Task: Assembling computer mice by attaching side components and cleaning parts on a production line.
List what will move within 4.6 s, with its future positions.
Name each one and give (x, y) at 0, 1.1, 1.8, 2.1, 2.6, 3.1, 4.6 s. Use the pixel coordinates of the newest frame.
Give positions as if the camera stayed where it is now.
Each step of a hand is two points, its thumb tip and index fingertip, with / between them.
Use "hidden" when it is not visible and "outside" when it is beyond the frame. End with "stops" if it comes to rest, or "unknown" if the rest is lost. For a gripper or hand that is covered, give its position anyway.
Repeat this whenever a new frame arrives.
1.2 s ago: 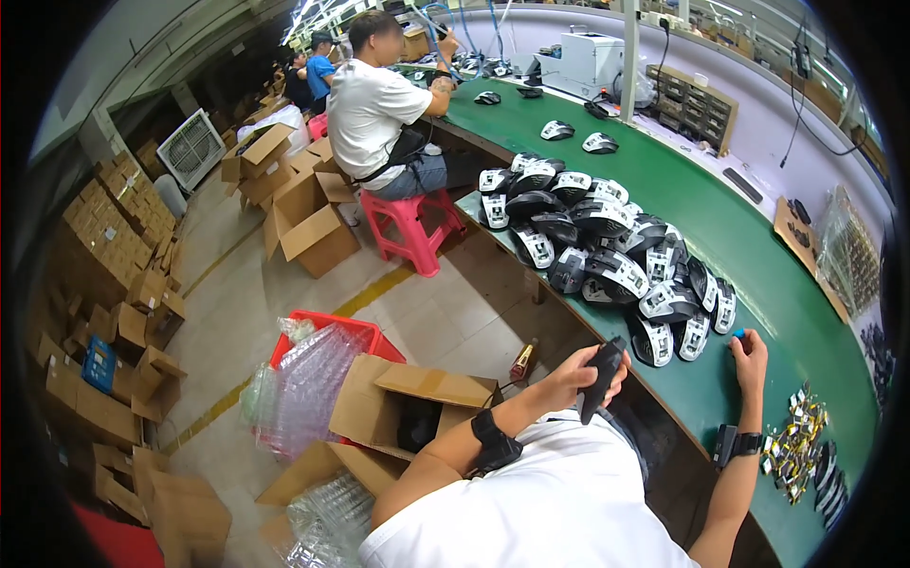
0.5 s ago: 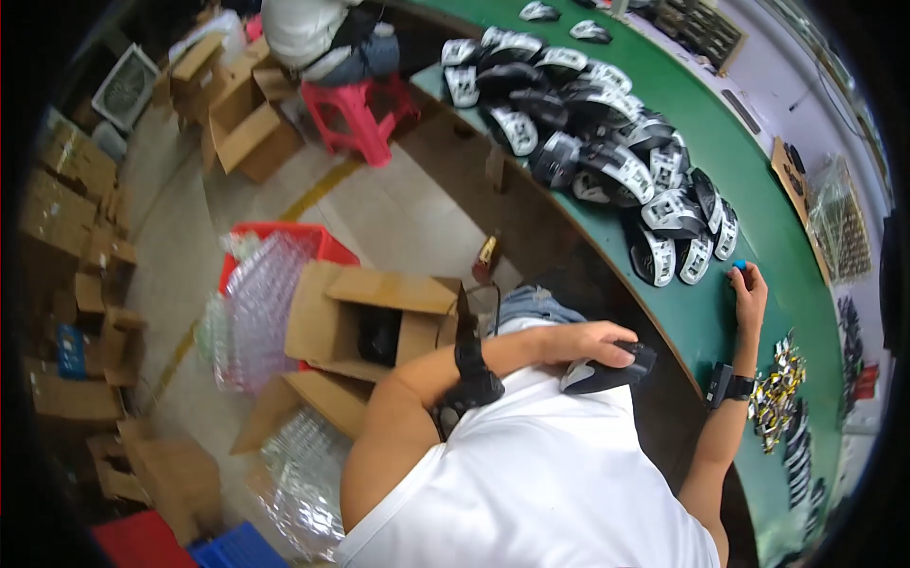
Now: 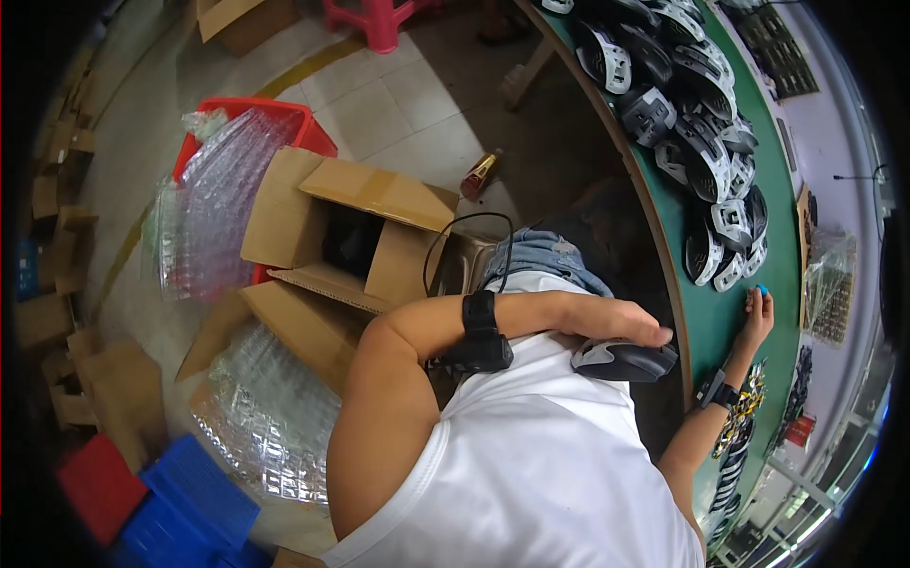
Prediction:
black and silver computer mouse: (624, 361) (628, 313) (656, 327) (654, 342) (680, 330) (674, 332) (681, 324)
black mouse side panel: hidden (749, 433) (749, 433) (745, 440) (736, 382) (685, 342) (703, 348)
left hand: (662, 350)/(645, 362) (648, 277)/(638, 309) (673, 311)/(649, 324) (665, 327)/(662, 350) (691, 322)/(699, 340) (675, 356)/(710, 325) (686, 340)/(699, 325)
right hand: (758, 291)/(755, 288) (736, 279)/(739, 277) (735, 438)/(737, 442) (742, 451)/(746, 450) (756, 365)/(758, 364) (697, 334)/(703, 332) (707, 334)/(715, 327)

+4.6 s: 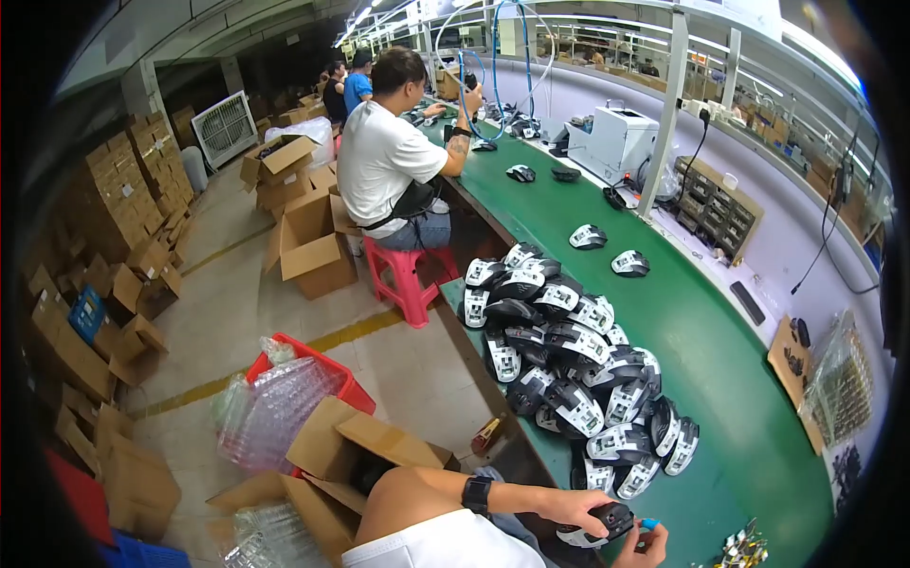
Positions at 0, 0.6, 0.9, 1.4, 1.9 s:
black and silver computer mouse: (597, 525) (621, 520) (624, 506) (659, 456) (668, 421)
black mouse side panel: (640, 540) (671, 528) (674, 521) (715, 504) (696, 498)
left hand: (596, 537)/(625, 522) (630, 521)/(641, 522) (635, 504)/(651, 503) (667, 436)/(693, 426) (668, 378)/(695, 374)
right hand: (636, 528)/(646, 520) (666, 522)/(675, 516) (671, 506)/(679, 501) (711, 486)/(718, 479) (680, 472)/(702, 462)

